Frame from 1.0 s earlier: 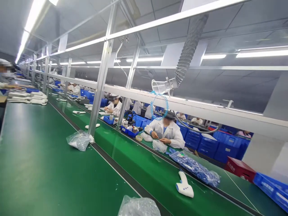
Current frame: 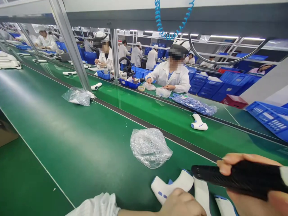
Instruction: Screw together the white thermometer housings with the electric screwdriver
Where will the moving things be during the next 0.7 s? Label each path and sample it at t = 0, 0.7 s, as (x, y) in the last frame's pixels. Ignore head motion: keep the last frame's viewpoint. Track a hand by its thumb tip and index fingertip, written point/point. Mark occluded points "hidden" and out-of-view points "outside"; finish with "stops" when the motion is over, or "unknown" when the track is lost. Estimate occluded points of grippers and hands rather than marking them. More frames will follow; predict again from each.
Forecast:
black electric screwdriver: (243, 178) (223, 157)
left hand: outside (190, 202)/(189, 189)
right hand: (271, 187)/(241, 159) (217, 155)/(209, 145)

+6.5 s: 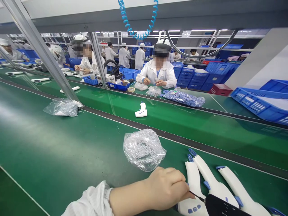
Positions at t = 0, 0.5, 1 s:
left hand: (198, 196)/(185, 188) (193, 196)/(182, 185) outside/(193, 201)

